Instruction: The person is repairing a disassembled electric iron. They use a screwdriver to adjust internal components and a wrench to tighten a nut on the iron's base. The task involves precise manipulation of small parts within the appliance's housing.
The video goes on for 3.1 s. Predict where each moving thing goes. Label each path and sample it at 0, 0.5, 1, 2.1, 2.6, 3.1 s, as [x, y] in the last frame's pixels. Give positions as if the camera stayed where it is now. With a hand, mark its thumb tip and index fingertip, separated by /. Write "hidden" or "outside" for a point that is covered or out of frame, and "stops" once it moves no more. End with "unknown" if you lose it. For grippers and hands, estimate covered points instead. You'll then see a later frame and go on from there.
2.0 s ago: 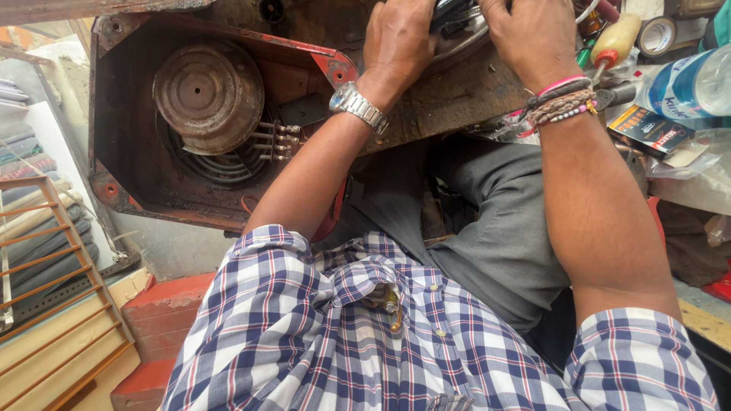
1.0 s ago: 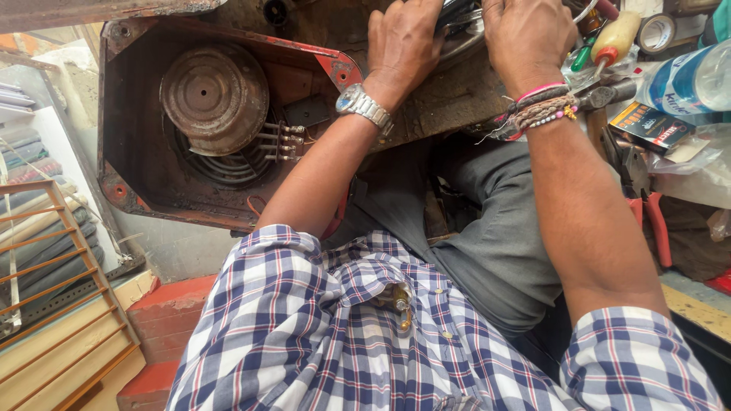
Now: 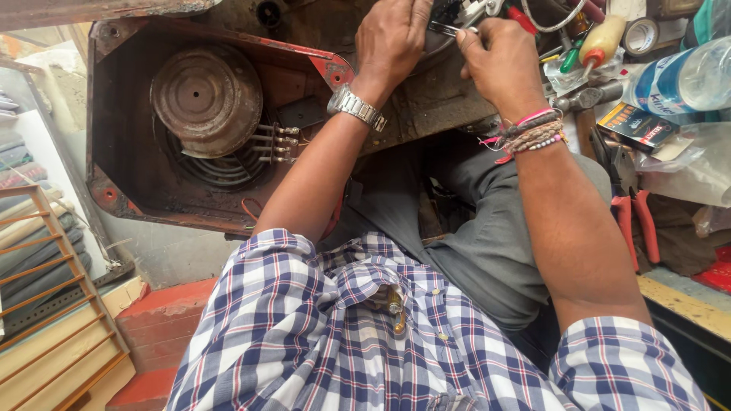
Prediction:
small metal wrench: [447, 30] [462, 19] [458, 19] [459, 17] [459, 15] [455, 29]
left hand: outside/[419, 4] outside/[415, 9] [432, 2]/[423, 4] [434, 3]/[422, 14] [441, 12]/[420, 14] [442, 12]/[424, 7]
right hand: [461, 27]/[470, 49] [480, 6]/[486, 19] [473, 1]/[476, 31] outside/[477, 24] [484, 12]/[485, 16] [468, 17]/[469, 51]

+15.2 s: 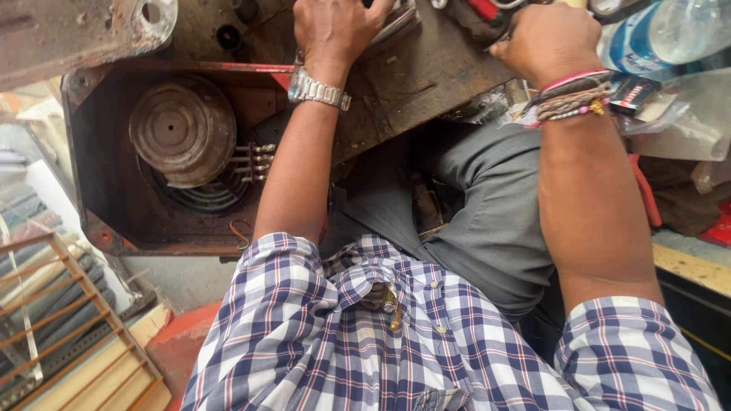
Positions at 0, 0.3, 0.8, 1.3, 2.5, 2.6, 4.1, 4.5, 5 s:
green-handled screwdriver: hidden hidden [434, 52] [420, 45] [416, 44] [416, 44] [417, 42] [406, 39] [404, 37]
right hand: [489, 52]/[519, 34] [507, 40]/[535, 17] [439, 58]/[455, 37] [417, 66]/[431, 46] [413, 64]/[431, 46] [413, 64]/[431, 46] [411, 60]/[430, 31] [399, 43]/[400, 47] [401, 34]/[406, 43]

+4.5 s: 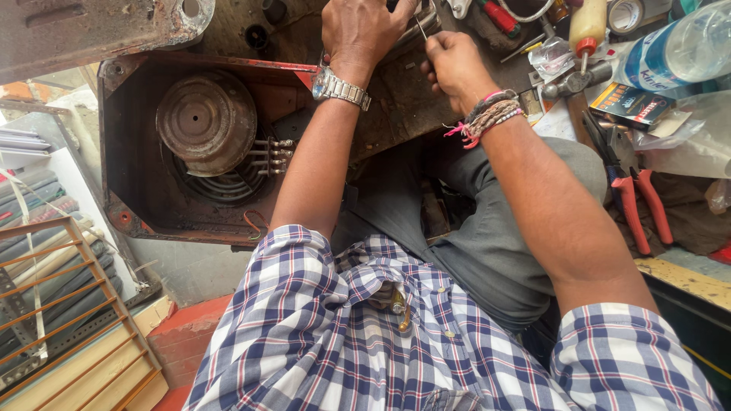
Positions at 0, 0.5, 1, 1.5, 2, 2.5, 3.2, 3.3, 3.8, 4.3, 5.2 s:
black and chrome electric iron: [411, 18] [410, 17] [411, 16] [412, 15] [409, 15] [407, 14] [404, 14] [403, 12] [404, 9] [405, 10] [399, 7]
green-handled screwdriver: [429, 43] [428, 42] [434, 49] [435, 48] [429, 49] [432, 54] [432, 53] [434, 53] hidden hidden outside
left hand: outside/[385, 6] outside outside/[383, 3] outside/[383, 2] outside/[381, 7] outside/[378, 3] outside/[377, 5] outside/[377, 3] outside outside outside
right hand: [422, 47]/[423, 51] [425, 39]/[429, 48] [420, 42]/[428, 48] [432, 33]/[430, 50] [432, 31]/[426, 46] [428, 29]/[424, 44] [421, 32]/[419, 32] [421, 31]/[418, 33] [461, 1]/outside [451, 4]/[447, 11] outside

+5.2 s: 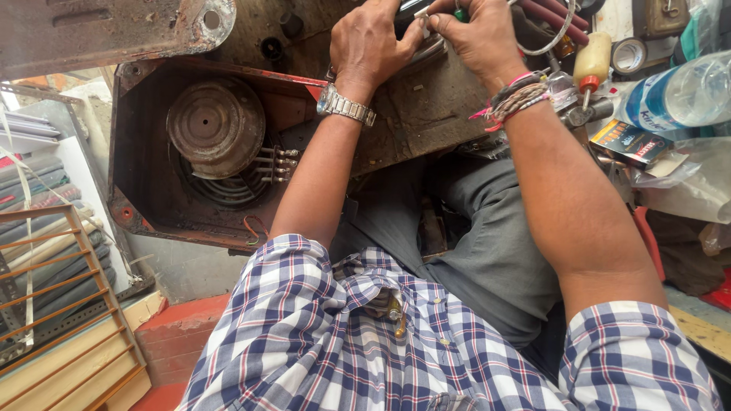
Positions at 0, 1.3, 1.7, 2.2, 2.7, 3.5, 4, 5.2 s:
green-handled screwdriver: [460, 15] [447, 45] [449, 43] [439, 35] [445, 40] [441, 37] [444, 41] [446, 63]
right hand: [433, 20]/[432, 14] [445, 53]/[451, 30] [438, 49]/[443, 27] [438, 28]/[442, 26] [442, 13]/[444, 31] [432, 31]/[444, 30] [430, 36]/[443, 25] [433, 71]/[446, 57]

